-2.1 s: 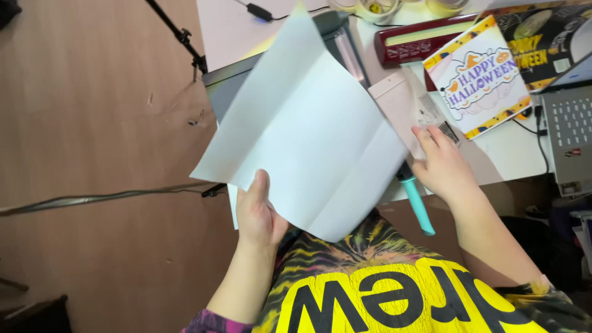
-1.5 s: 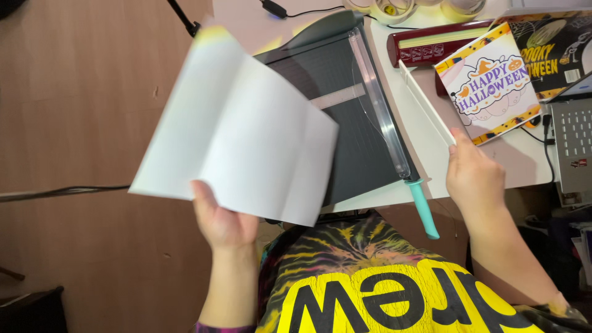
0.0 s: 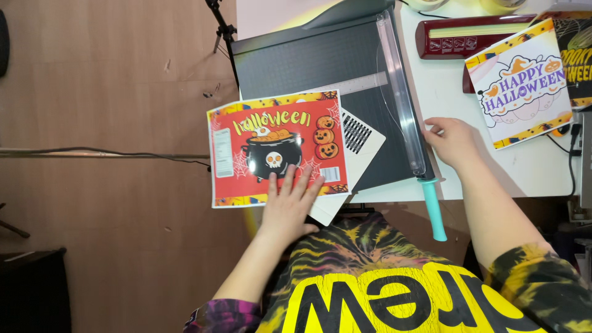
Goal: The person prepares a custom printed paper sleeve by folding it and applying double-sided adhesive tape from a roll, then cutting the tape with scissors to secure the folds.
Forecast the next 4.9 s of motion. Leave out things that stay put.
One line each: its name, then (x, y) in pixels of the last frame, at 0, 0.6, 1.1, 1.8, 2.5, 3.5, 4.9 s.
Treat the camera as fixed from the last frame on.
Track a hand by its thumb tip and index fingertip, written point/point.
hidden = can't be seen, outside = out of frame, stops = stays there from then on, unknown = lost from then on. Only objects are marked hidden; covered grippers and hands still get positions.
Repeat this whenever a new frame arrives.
red Halloween printed paper sheet: (278, 148) (302, 135) (267, 128) (289, 162) (307, 174) (303, 163) (298, 143)
white scoring board with printed chart: (352, 159) (352, 159) (337, 149) (340, 127) (318, 117) (363, 159) (366, 130)
white scoring pen: hidden (428, 113) (401, 162) (414, 146) (372, 138) (362, 102) (377, 166)
left hand: (318, 233)/(325, 178) (326, 210)/(338, 172) (322, 193)/(308, 152) (324, 174)/(321, 151) (345, 171)/(335, 142) unknown
right hand: (427, 130)/(429, 119) (434, 116)/(433, 104) (362, 177)/(378, 142) (362, 158)/(361, 119) (361, 150)/(373, 119) (349, 118)/(356, 115) (366, 178)/(374, 144)

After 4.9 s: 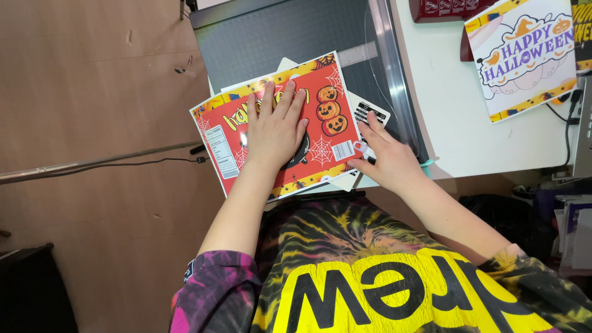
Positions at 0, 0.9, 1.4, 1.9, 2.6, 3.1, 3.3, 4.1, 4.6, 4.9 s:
white scoring pen: (366, 151) (368, 149) (366, 151) (365, 150) (367, 148) (395, 107) (359, 76) (324, 86) (325, 102) (330, 114)
left hand: (305, 119)/(303, 91) (307, 121)/(305, 93) (305, 121)/(303, 93) (304, 120)/(302, 93) (313, 128)/(303, 92) (313, 129)/(303, 92) (312, 127)/(302, 92) stops
right hand: (354, 165)/(362, 127) (353, 168)/(358, 130) (353, 167)/(354, 131) (352, 167)/(354, 131) (355, 167)/(357, 131) (389, 87)/(367, 91) (370, 56)/(343, 70) (313, 84)/(314, 79) (317, 101)/(315, 96) (321, 113)/(321, 109)

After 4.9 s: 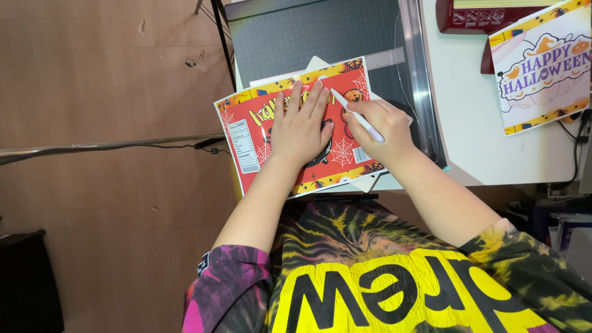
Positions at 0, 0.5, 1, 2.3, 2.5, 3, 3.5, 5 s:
red Halloween printed paper sheet: (303, 130) (303, 131) (303, 130) (302, 121) (301, 121) (301, 135) (294, 108) (300, 122)
white scoring pen: (357, 116) (367, 156) (381, 202) (354, 93) (369, 151) (373, 146) (353, 172) (389, 83)
left hand: (331, 124)/(326, 89) (331, 124)/(326, 89) (332, 123)/(326, 89) (331, 113)/(327, 78) (330, 110)/(327, 78) (328, 145)/(332, 115) (269, 167)/(249, 153) (266, 64)/(286, 62)
right hand: (349, 114)/(349, 110) (355, 154)/(354, 149) (371, 200)/(370, 196) (345, 97)/(343, 85) (360, 151)/(356, 140) (360, 159)/(362, 148) (344, 181)/(343, 172) (361, 112)/(375, 84)

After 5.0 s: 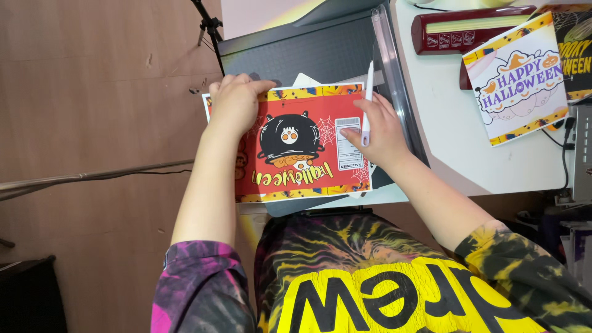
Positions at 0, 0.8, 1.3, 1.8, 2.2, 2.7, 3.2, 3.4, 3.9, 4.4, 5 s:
white scoring pen: (368, 104) (354, 96) (355, 95) (353, 94) (352, 94) (367, 131) (372, 142) (371, 143) (367, 145) stops
left hand: (256, 92)/(273, 89) (312, 127)/(309, 99) (312, 129)/(311, 99) (312, 128)/(311, 97) (312, 128)/(311, 97) (315, 128)/(310, 97) (323, 135)/(311, 97) (329, 150)/(313, 98) (337, 155)/(315, 99) stops
right hand: (345, 131)/(356, 105) (341, 123)/(340, 102) (338, 118)/(341, 98) (338, 116)/(340, 98) (340, 116)/(340, 99) (352, 155)/(355, 135) (352, 175)/(359, 149) (352, 176)/(358, 150) (345, 182)/(355, 150) stops

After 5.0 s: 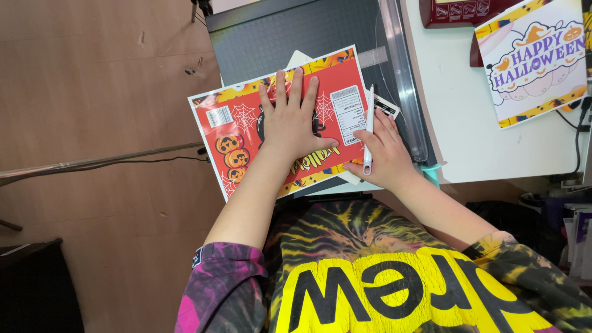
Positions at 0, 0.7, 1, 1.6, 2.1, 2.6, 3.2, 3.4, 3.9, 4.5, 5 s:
white scoring pen: (370, 130) (371, 130) (371, 130) (368, 72) (375, 112) (374, 113) (338, 93) (330, 88) (328, 90) (338, 122) (355, 168)
left hand: (337, 143)/(315, 78) (337, 144)/(315, 78) (329, 113)/(308, 72) (325, 111)/(308, 73) (325, 111)/(309, 74) (326, 111)/(313, 72) (321, 109)/(307, 72) (316, 107)/(308, 73) unknown
right hand: (345, 165)/(357, 135) (345, 165)/(358, 135) (348, 158)/(358, 133) (357, 85)/(354, 73) (348, 154)/(363, 121) (350, 158)/(361, 123) (328, 99)/(325, 85) (324, 93)/(321, 80) (323, 93)/(321, 84) (334, 122)/(332, 115) (351, 167)/(345, 161)

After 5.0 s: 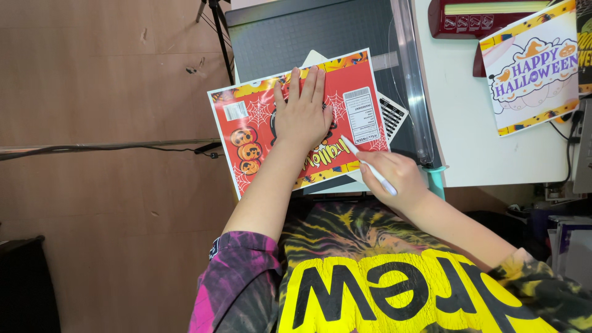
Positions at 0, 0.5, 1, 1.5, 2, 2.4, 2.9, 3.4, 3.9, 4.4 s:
red Halloween printed paper sheet: (301, 123) (300, 125) (300, 128) (302, 133) (279, 96) (288, 117) (315, 116) (318, 123) (312, 115) (295, 120)
white scoring pen: (369, 165) (387, 207) (463, 117) (446, 111) (452, 123) stops
right hand: (362, 166)/(356, 159) (378, 202)/(372, 198) (452, 124)/(453, 112) (452, 125)/(436, 110) (359, 186)/(366, 142) (342, 190)/(342, 167) (350, 163)/(345, 154) (356, 142)/(368, 108) (388, 136)/(401, 93) (313, 160)/(310, 145)

